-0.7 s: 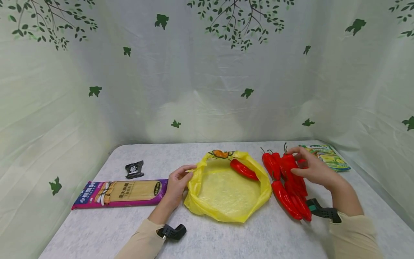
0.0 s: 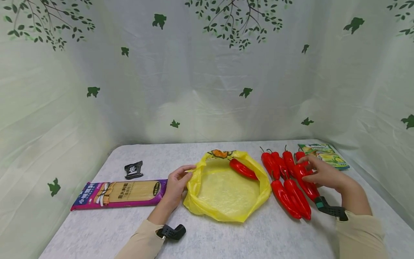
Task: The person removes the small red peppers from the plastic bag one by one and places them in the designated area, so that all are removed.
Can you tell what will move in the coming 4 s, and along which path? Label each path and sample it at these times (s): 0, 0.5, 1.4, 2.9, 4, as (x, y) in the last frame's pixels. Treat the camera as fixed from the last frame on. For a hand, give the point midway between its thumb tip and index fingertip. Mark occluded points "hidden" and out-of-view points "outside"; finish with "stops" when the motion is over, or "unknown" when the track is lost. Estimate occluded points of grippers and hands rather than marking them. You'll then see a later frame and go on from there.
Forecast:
red pepper: (306, 183) (309, 188) (311, 197) (313, 193) (313, 193)
right hand: (293, 172) (295, 179) (296, 184) (280, 155) (238, 154)

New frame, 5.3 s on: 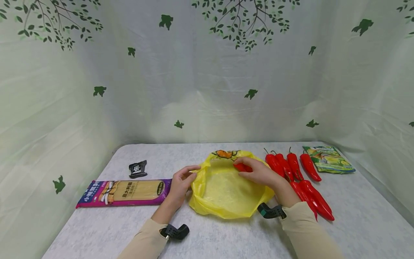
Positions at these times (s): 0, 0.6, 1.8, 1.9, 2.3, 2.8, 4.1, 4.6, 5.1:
red pepper: (245, 169) (245, 174) (243, 185) (244, 186) (244, 188) (237, 190) (235, 196) (236, 193) (244, 180)
right hand: (230, 169) (229, 170) (230, 174) (230, 175) (229, 178) (227, 180) (223, 187) (223, 183) (230, 170)

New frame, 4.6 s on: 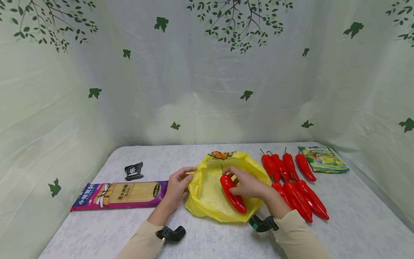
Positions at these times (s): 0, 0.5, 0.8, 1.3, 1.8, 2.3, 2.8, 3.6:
red pepper: (232, 194) (240, 181) (249, 174) (270, 167) (287, 165) (303, 167) (311, 173) hidden
right hand: (220, 184) (226, 171) (236, 164) (257, 157) (274, 155) (288, 154) (296, 160) unknown

